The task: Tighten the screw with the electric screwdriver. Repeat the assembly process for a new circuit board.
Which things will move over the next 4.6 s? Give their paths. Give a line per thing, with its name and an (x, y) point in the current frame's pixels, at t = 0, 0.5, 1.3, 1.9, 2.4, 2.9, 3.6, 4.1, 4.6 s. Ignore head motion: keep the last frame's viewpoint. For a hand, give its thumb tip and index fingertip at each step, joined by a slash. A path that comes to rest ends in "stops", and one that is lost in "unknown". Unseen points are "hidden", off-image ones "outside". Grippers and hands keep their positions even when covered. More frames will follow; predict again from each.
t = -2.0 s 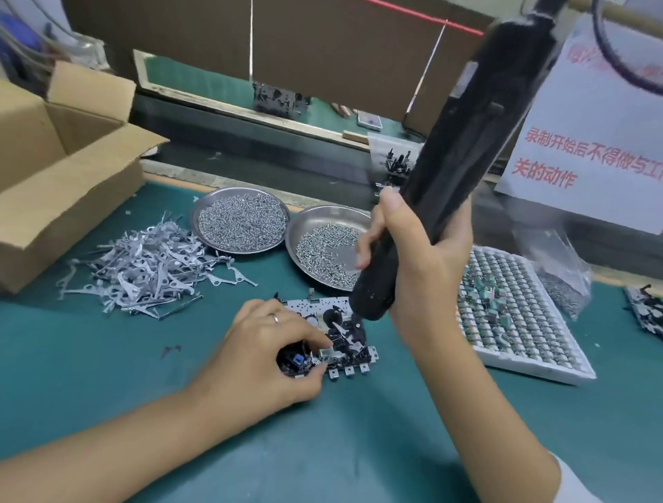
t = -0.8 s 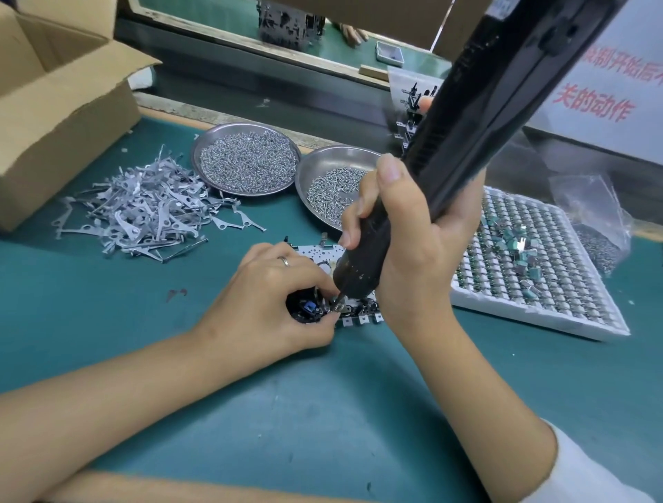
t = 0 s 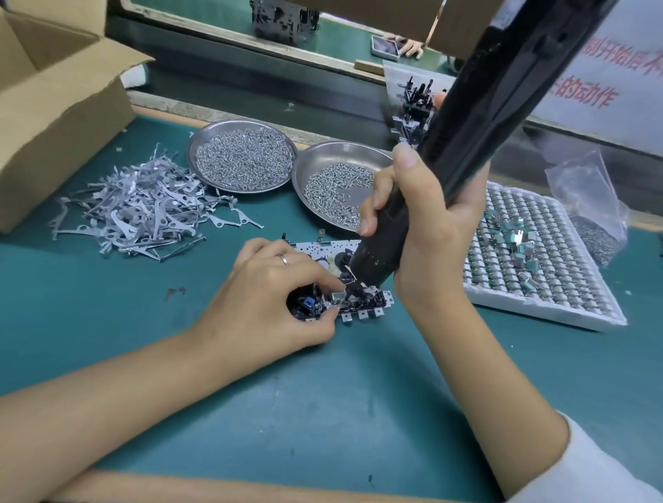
black electric screwdriver: (484, 112) (521, 8) stops
black and silver mechanism board: (334, 282) (335, 277) (660, 391) outside outside hidden hidden hidden hidden
black and silver mechanism board: (411, 129) (411, 129) (411, 129) (411, 129) (411, 129) (422, 97) (319, 285) (304, 291) (314, 288)
left hand: (337, 312)/(343, 292) (301, 222)/(322, 213) (325, 264)/(330, 250) (320, 227)/(324, 216) unknown
right hand: (389, 147)/(421, 141) (281, 318)/(288, 283) (611, 419)/(606, 387) (380, 260)/(375, 255) (392, 213)/(376, 212) (391, 217)/(396, 192) (420, 204)/(418, 177) (301, 340)/(307, 241) (341, 261)/(334, 226)

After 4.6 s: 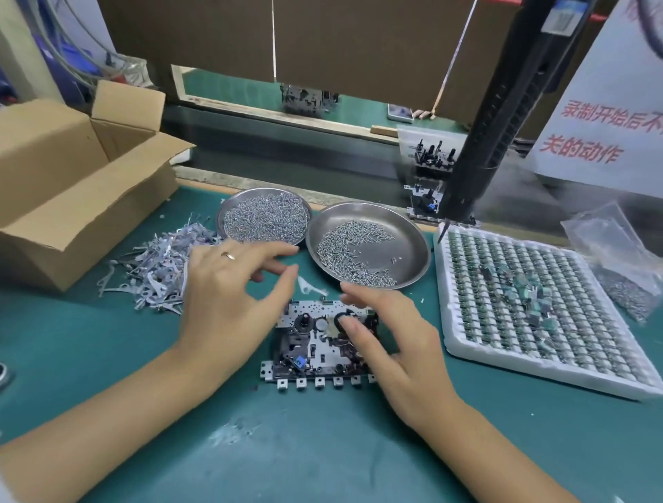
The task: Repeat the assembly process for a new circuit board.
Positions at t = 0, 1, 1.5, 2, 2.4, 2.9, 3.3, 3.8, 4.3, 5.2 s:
white plastic lever: (309, 286) (327, 353) (326, 361) stops
left hand: (290, 264)/(292, 249) (329, 347)/(320, 355) (324, 352)/(317, 360) (330, 362)/(322, 364) (329, 363)/(326, 364) (329, 367)/(324, 365) (329, 367)/(324, 365) (328, 365)/(328, 364) (328, 370)/(331, 356) (274, 217)/(271, 219)
right hand: (342, 322)/(337, 287) (344, 351)/(335, 344) (339, 365)/(335, 354) (347, 356)/(346, 359) (347, 356)/(345, 360) (342, 354)/(343, 357) (340, 359)/(342, 359) (347, 355)/(346, 358) (360, 326)/(350, 334) (358, 318)/(352, 331)

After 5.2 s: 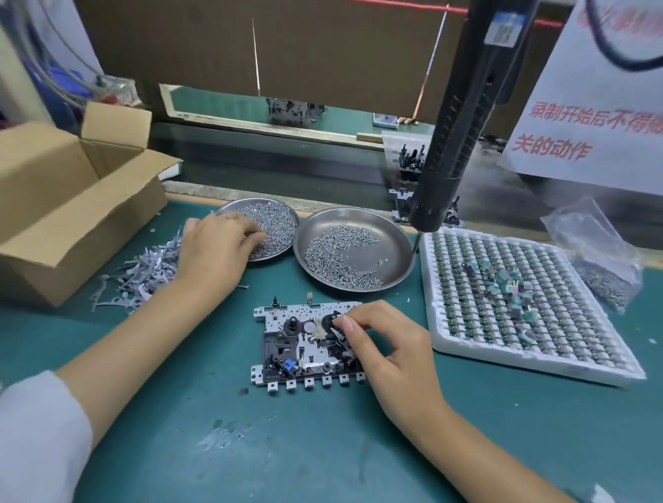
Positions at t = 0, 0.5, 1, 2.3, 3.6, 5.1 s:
left hand: (261, 226)/(258, 228) (283, 250)/(288, 241) (299, 249)/(289, 232) (260, 238)/(262, 228) (311, 268)/(316, 259) (324, 281)/(318, 262)
right hand: (342, 319)/(337, 332) (366, 265)/(358, 244) (305, 246)/(296, 244) (324, 244)/(320, 246) (355, 271)/(356, 273) (330, 273)/(322, 276)

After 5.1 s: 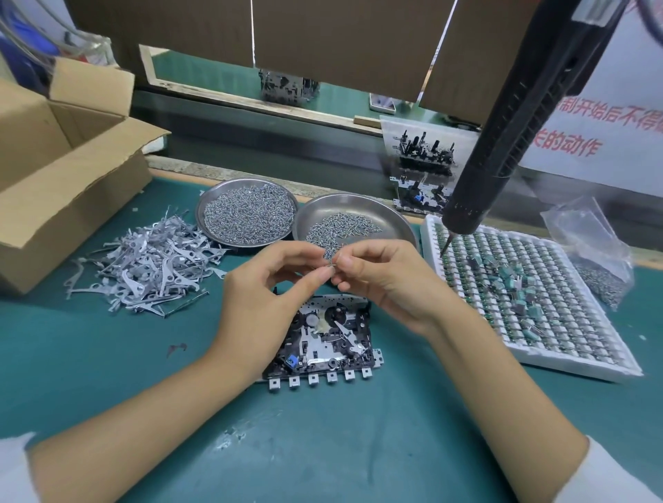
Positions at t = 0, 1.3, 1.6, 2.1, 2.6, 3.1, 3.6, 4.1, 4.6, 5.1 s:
small green and metal component: hidden hidden hidden (487, 272) (462, 274) (356, 282) (354, 281) (344, 284) (318, 347) (314, 355)
left hand: (332, 272)/(326, 251) (334, 272)/(327, 251) (341, 277)/(345, 251) (325, 262)/(326, 247) (337, 276)/(335, 255) (347, 286)/(355, 266) (350, 291)/(355, 273) (358, 291)/(350, 253) (285, 256)/(298, 252) (307, 300)/(321, 306)
right hand: (338, 263)/(330, 266) (338, 263)/(333, 265) (339, 267)/(336, 262) (487, 276)/(481, 270) (457, 284)/(454, 270) (364, 294)/(352, 268) (359, 291)/(348, 269) (349, 292)/(344, 278) (323, 353)/(316, 344) (321, 365)/(314, 359)

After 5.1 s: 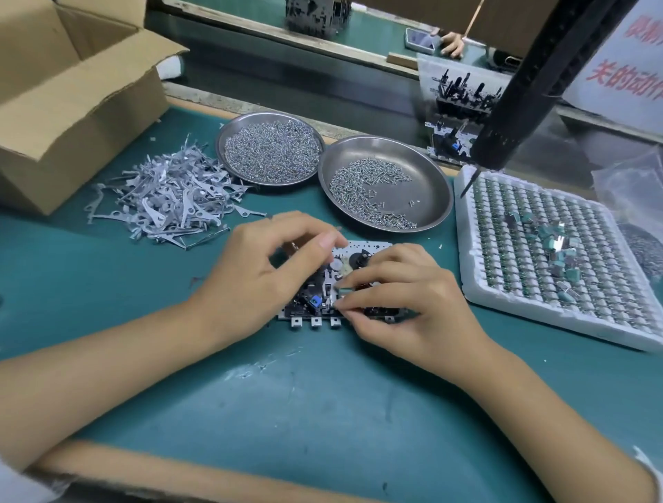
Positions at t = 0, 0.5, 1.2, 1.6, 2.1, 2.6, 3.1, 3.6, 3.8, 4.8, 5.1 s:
black electric screwdriver: (549, 62) (549, 62) (549, 62) outside (536, 51) (500, 87) (498, 98) (507, 102) (508, 103) outside outside
black and silver mechanism board: (329, 285) (342, 286) (345, 282) (350, 281) (344, 283) (335, 282) (335, 283) (343, 283) (343, 283) (364, 323) (558, 416)
left hand: (337, 238)/(350, 247) (346, 310)/(354, 274) (349, 309)/(353, 292) (354, 314)/(358, 297) (345, 312)/(352, 296) (348, 310)/(341, 293) (346, 310)/(338, 298) (345, 309)/(351, 290) (343, 308)/(351, 290) (307, 211)/(324, 199) (351, 261)/(362, 244)
right hand: (344, 308)/(337, 302) (346, 309)/(341, 294) (453, 194)/(460, 169) (497, 27)/outside (404, 127)/(443, 122) (384, 143)/(421, 134) (380, 148)/(420, 133) (401, 145)/(437, 141) (409, 142)/(436, 136) (313, 369)/(324, 347) (493, 436)/(497, 413)

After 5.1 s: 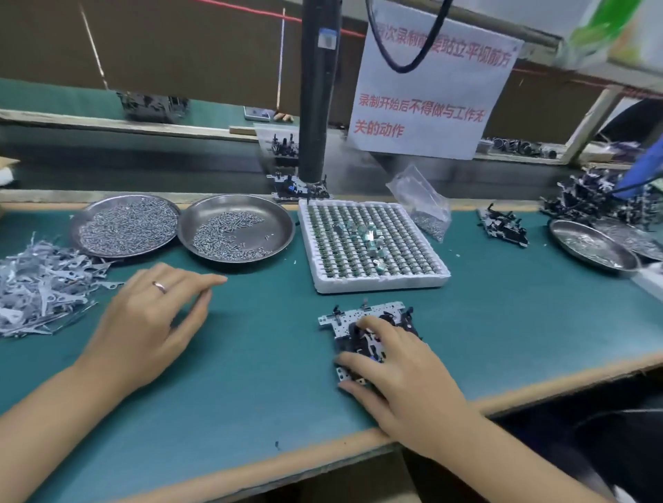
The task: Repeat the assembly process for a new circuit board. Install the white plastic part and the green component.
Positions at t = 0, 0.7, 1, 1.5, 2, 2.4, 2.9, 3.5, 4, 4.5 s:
black and silver mechanism board: (375, 342) (492, 283) (492, 283) (492, 283) (492, 283) hidden hidden hidden hidden hidden
black and silver mechanism board: (298, 188) (298, 188) (298, 188) (307, 190) (230, 138) (209, 280) (212, 319) (214, 305) (209, 304) (206, 300)
left hand: (208, 291)/(219, 277) (191, 268)/(198, 257) (231, 188)/(234, 182) (292, 199)/(286, 183) (202, 154)/(197, 128) (179, 316)/(177, 295) (134, 265)/(121, 260) (120, 265)/(108, 279) (65, 231)/(71, 237) (174, 255)/(171, 252)
right hand: (348, 376)/(349, 360) (271, 291)/(265, 282) (247, 260)/(237, 248) (264, 260)/(256, 234) (267, 246)/(277, 205) (274, 239)/(271, 212) (211, 354)/(197, 306) (220, 331)/(204, 299) (215, 315)/(206, 295) (214, 285)/(202, 265)

